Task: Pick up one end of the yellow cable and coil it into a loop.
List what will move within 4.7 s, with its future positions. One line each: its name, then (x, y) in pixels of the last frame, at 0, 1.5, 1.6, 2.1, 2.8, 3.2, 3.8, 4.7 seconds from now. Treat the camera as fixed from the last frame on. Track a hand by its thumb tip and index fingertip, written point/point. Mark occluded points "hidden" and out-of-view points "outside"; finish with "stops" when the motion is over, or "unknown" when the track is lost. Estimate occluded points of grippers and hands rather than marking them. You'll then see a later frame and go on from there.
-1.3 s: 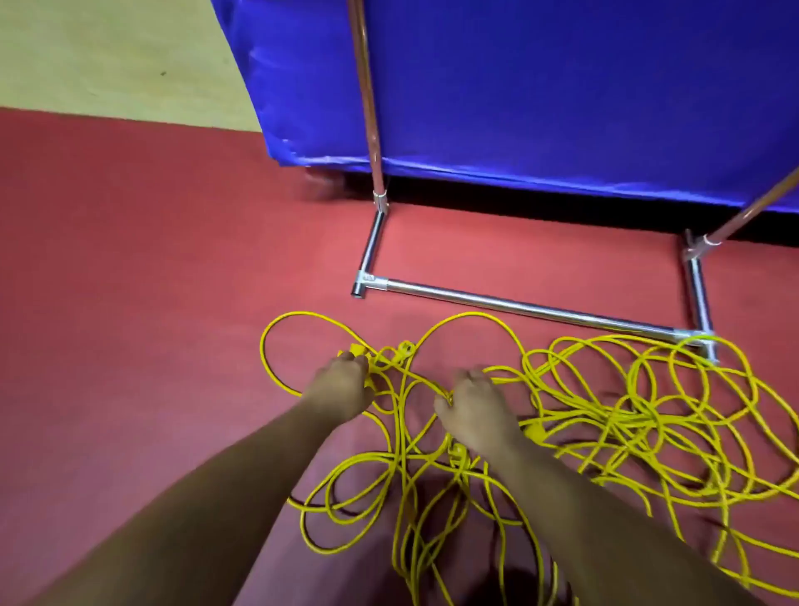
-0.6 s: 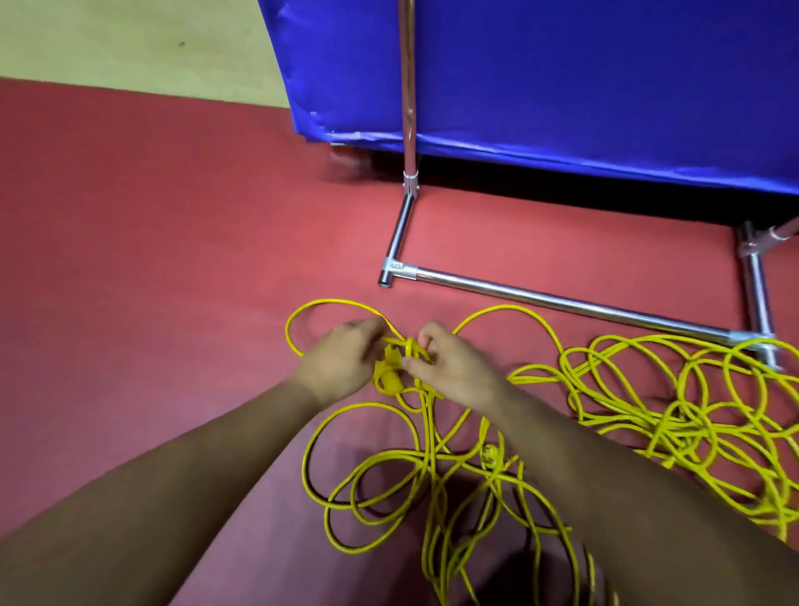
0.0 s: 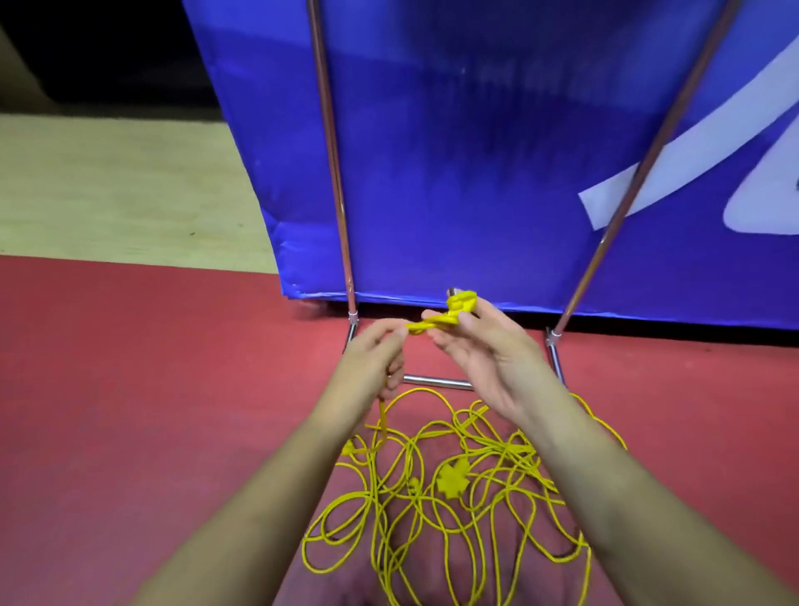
yellow extension cable: (418, 475) (439, 487) (438, 488) (438, 490) (445, 492) (447, 471) (439, 488) (437, 494)
left hand: (403, 335)/(412, 335) (430, 370)/(436, 359) (422, 369)/(434, 374) (423, 369)/(440, 359) (397, 378)/(402, 370) (468, 406)/(464, 430) (375, 372)/(399, 358) (368, 331)/(388, 347)
right hand: (459, 314)/(450, 301) (458, 392)/(453, 377) (460, 387)/(453, 376) (496, 356)/(482, 356) (475, 400)/(467, 393) (488, 371)/(481, 370) (499, 381)/(487, 381) (514, 395)/(523, 408)

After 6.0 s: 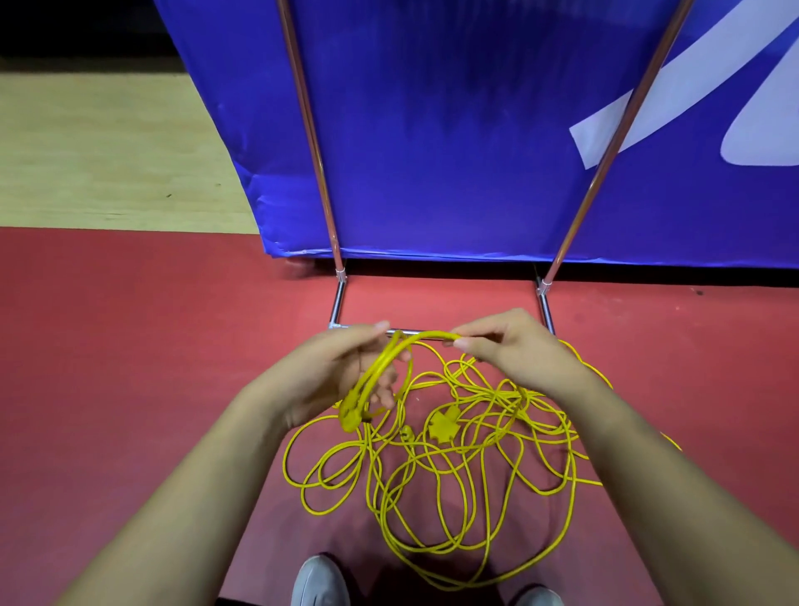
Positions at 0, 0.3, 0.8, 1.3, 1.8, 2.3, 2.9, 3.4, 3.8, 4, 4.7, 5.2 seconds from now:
yellow extension cable: (387, 425) (394, 430) (375, 435) (377, 433) (376, 426) (369, 428) (370, 428) (372, 436) (363, 434) (369, 433) (367, 424) (355, 415)
left hand: (394, 328)/(413, 363) (400, 347)/(388, 365) (358, 340)/(373, 380) (392, 340)/(382, 370) (327, 293)/(332, 314) (358, 316)/(373, 326) (371, 337)/(383, 358) (368, 336)/(368, 350) (364, 362)/(373, 380) (383, 356)/(396, 384) (328, 302)/(341, 310) (366, 328)/(368, 344)
right hand: (456, 340)/(445, 337) (412, 364)/(423, 361) (457, 344)/(449, 335) (413, 347)/(420, 342) (471, 363)/(481, 364) (420, 419)/(429, 427) (453, 349)/(450, 348) (409, 365)/(421, 365) (429, 352)/(421, 348) (393, 356)/(384, 348) (465, 373)/(476, 381) (409, 420)/(415, 432)

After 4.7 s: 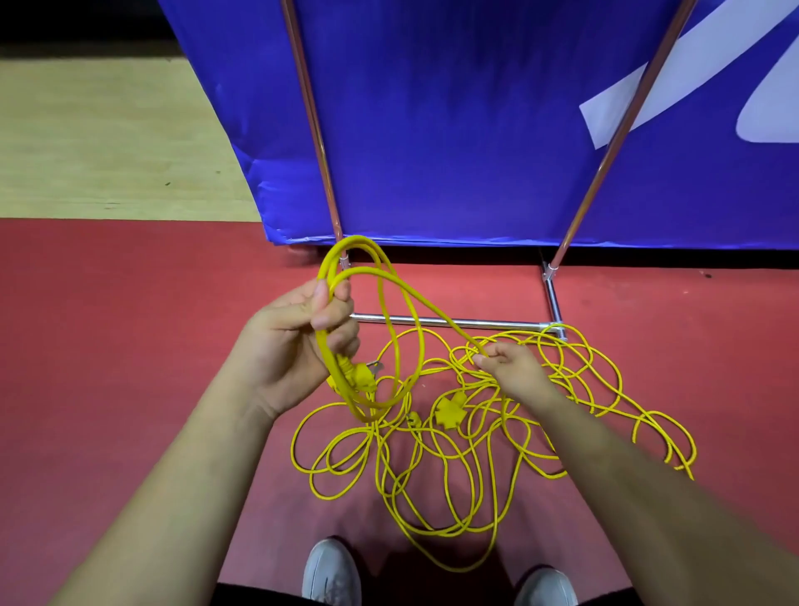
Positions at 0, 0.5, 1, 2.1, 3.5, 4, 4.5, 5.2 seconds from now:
yellow extension cable: (378, 410) (367, 401) (376, 417) (369, 421) (358, 403) (373, 421) (367, 405) (353, 409)
left hand: (339, 285)/(352, 294) (377, 313)/(379, 329) (375, 327)/(383, 336) (382, 378)/(400, 376) (339, 299)/(356, 305) (390, 331)/(387, 336) (392, 334)/(411, 356) (356, 330)/(377, 360)
right hand: (475, 358)/(486, 367) (422, 405)/(427, 418) (458, 355)/(457, 360) (455, 327)/(451, 323) (452, 356)/(464, 365) (422, 326)/(424, 323) (423, 328)/(415, 325) (456, 338)/(446, 332)

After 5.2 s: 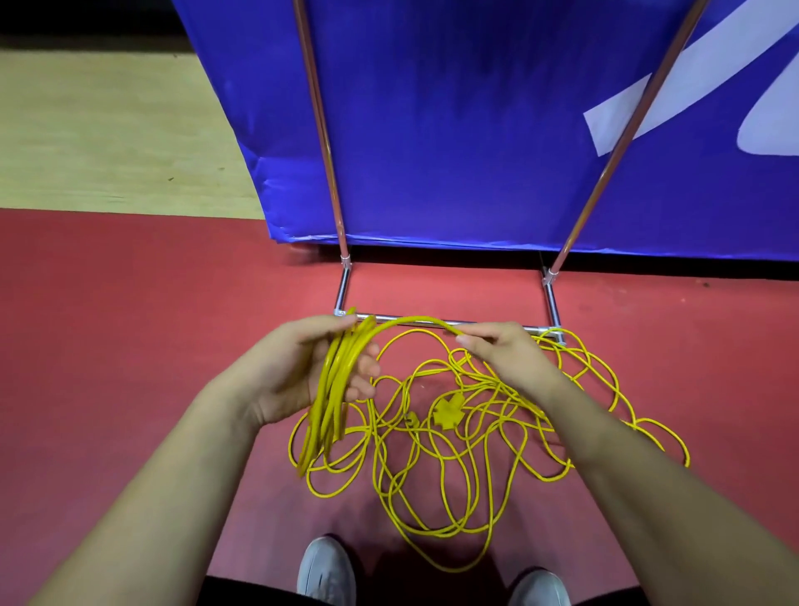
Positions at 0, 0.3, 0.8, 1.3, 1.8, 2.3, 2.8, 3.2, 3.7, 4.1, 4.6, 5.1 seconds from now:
yellow extension cable: (356, 406) (375, 418) (376, 411) (353, 391) (378, 414) (366, 404) (382, 414) (363, 413) (379, 414) (376, 374) (317, 290) (370, 366)
left hand: (362, 328)/(381, 358) (389, 344)/(405, 367) (372, 307)/(369, 332) (340, 278)/(356, 292) (409, 337)/(406, 356) (380, 333)/(388, 347) (381, 328)/(384, 345) (383, 349)/(389, 364) (403, 329)/(389, 343) (358, 218)/(361, 240) outside/(280, 5) (337, 169)/(344, 192)
right hand: (458, 339)/(448, 333) (416, 329)/(392, 313) (490, 344)/(481, 347) (444, 366)/(450, 372) (421, 342)/(418, 342) (449, 329)/(449, 343) (442, 356)/(454, 365) (457, 336)/(451, 335) (440, 347)/(445, 336) (496, 275)/(490, 292) (552, 151)/(557, 171) (502, 326)/(507, 345)

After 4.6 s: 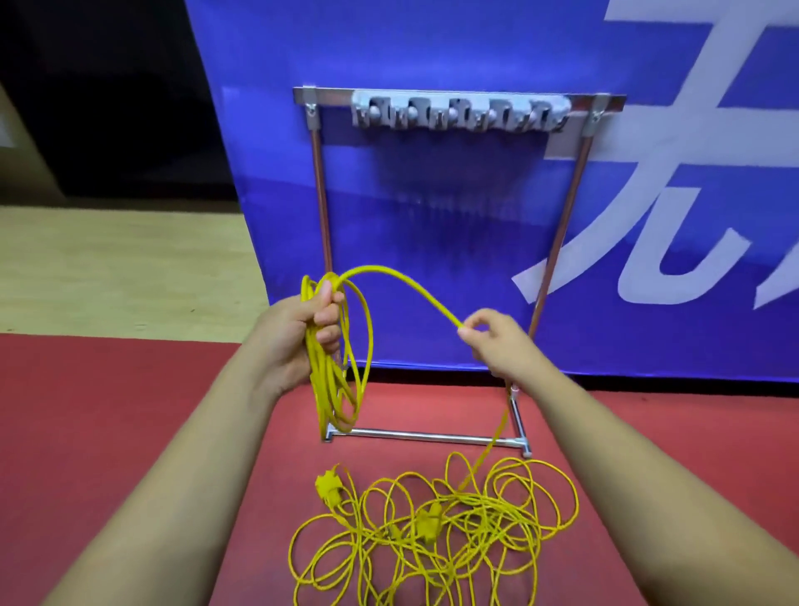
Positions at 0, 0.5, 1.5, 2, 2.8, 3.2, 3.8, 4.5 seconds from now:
yellow extension cable: (343, 400) (367, 451) (379, 474) (386, 477) (380, 480) (371, 483) (360, 456) (369, 459)
left hand: (333, 282)/(345, 295) (360, 346)/(362, 355) (386, 415)/(388, 417) (391, 418)/(396, 427) (393, 429)/(392, 440) (381, 411)/(380, 419) (349, 383)/(356, 389) (396, 420)/(396, 433)
right hand: (463, 327)/(466, 337) (458, 429)/(462, 442) (440, 422)/(436, 420) (410, 430)/(418, 427) (403, 421)/(396, 413) (422, 455)/(426, 458) (424, 361)/(425, 369) (411, 442)/(405, 443)

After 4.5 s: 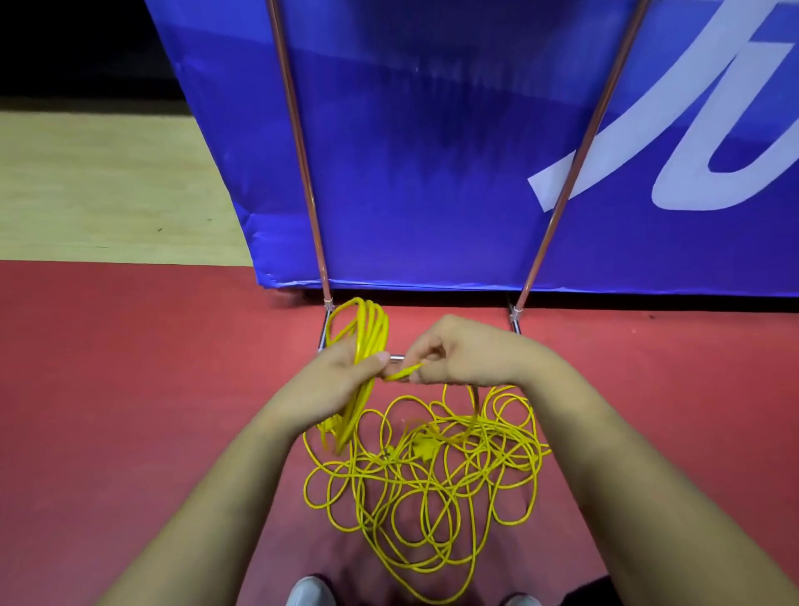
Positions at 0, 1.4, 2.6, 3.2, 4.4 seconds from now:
yellow extension cable: (357, 400) (353, 428) (360, 432) (354, 415) (326, 371)
left hand: (390, 351)/(391, 368) (376, 377)/(389, 380) (373, 366)/(381, 383) (328, 311)/(334, 327) (319, 256)/(331, 263)
right hand: (410, 377)/(402, 379) (426, 357)/(424, 356) (391, 358)/(390, 359) (423, 392)/(425, 401) (453, 369)/(457, 377)

